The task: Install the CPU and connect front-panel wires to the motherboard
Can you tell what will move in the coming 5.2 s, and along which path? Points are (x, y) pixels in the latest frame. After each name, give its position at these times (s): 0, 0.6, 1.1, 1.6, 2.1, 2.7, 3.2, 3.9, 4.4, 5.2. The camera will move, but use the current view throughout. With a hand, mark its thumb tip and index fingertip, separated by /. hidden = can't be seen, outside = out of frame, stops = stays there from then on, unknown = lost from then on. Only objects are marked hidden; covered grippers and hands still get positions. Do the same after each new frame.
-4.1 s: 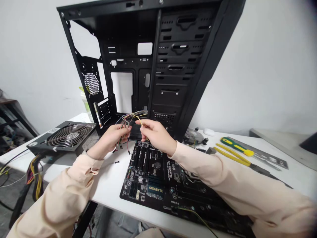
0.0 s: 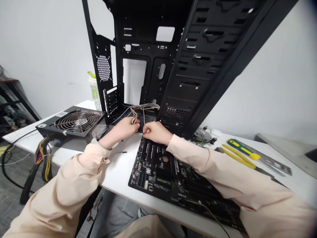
bundle of multicolored front-panel wires: (134, 116) (134, 116) (134, 114) (137, 116) (135, 115) (138, 115) (136, 116) (138, 115) (132, 109) (132, 109)
left hand: (138, 128)/(140, 126) (139, 128)/(139, 126) (143, 119)/(140, 122) (145, 121)/(140, 123) (141, 123)/(141, 120) (140, 126)/(142, 124) (141, 126)/(143, 126) (141, 126)/(141, 126) (133, 113)/(135, 114) (132, 112)/(133, 112)
right hand: (145, 136)/(143, 135) (145, 136)/(144, 138) (144, 137)/(143, 138) (141, 127)/(146, 134) (137, 125)/(139, 130) (142, 126)/(144, 130) (140, 118)/(142, 125) (142, 119)/(146, 124) (148, 122)/(159, 127) (150, 131)/(155, 128)

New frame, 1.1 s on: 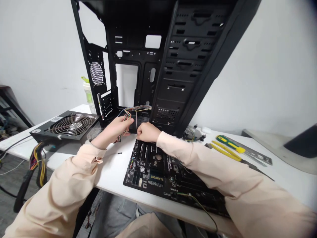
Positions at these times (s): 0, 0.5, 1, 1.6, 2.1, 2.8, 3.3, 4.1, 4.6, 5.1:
left hand: (136, 121)/(133, 124) (137, 123)/(133, 125) (134, 124)/(134, 122) (134, 128)/(135, 125) (135, 128)/(136, 128) (134, 128)/(134, 127) (127, 115)/(128, 116) (125, 115)/(127, 115) (126, 115)/(128, 116) (127, 116)/(129, 117)
right hand: (138, 138)/(138, 139) (134, 128)/(139, 134) (131, 127)/(133, 131) (136, 127)/(138, 131) (133, 120)/(135, 126) (135, 121)/(139, 125) (139, 124)/(150, 127) (143, 131)/(146, 128) (143, 122)/(145, 118) (137, 136)/(139, 134)

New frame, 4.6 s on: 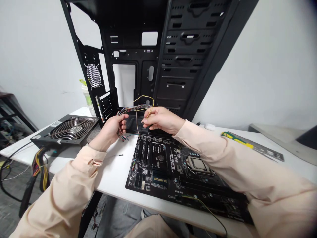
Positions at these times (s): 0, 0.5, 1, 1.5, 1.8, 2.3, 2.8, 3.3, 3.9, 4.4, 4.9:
bundle of multicolored front-panel wires: (124, 112) (124, 113) (123, 114) (123, 114) (123, 113) (127, 112) (127, 116) (125, 115) (127, 112) (130, 119) (131, 121)
left hand: (126, 117)/(127, 117) (127, 117)/(129, 118) (127, 117)/(129, 118) (128, 118)/(130, 118) (128, 117)/(130, 118) (124, 118)/(126, 118) (133, 119)/(132, 120) (129, 117)/(130, 119) (122, 110)/(127, 112) (136, 133)/(135, 131) (139, 140)/(135, 140)
right hand: (143, 123)/(145, 118) (138, 137)/(139, 135) (138, 141)/(138, 140) (139, 142)/(139, 143) (138, 139)/(137, 142) (143, 125)/(141, 115) (134, 129)/(133, 128) (135, 120)/(136, 123) (138, 134)/(138, 135) (140, 137)/(138, 134) (139, 141)/(137, 136)

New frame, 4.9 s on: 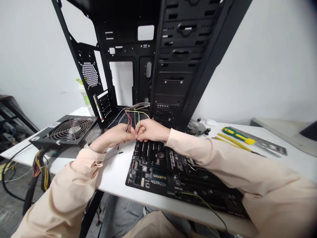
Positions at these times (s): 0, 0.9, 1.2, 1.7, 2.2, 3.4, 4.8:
left hand: (138, 138)/(134, 138) (136, 140)/(133, 140) (136, 139)/(132, 140) (138, 140)/(131, 141) (136, 140)/(132, 141) (136, 141)/(134, 142) (134, 120)/(130, 123)
right hand: (138, 139)/(136, 134) (140, 137)/(138, 139) (137, 139)/(134, 139) (137, 139)/(135, 139) (138, 140)/(135, 141) (141, 140)/(135, 140) (121, 141)/(126, 143)

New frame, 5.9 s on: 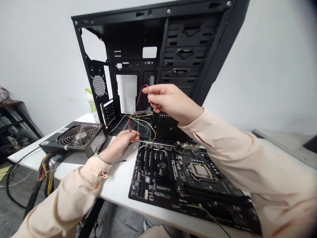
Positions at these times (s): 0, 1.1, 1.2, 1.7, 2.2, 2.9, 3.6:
left hand: (137, 132)/(138, 134) (134, 129)/(135, 131) (134, 129)/(135, 131) (134, 130)/(135, 132) (134, 130)/(135, 132) (126, 122)/(135, 125) (138, 132)/(142, 131)
right hand: (147, 101)/(140, 95) (138, 157)/(138, 154) (137, 157)/(138, 154) (140, 156)/(138, 157) (140, 155)/(137, 159) (139, 139)/(140, 131) (131, 149)/(133, 151)

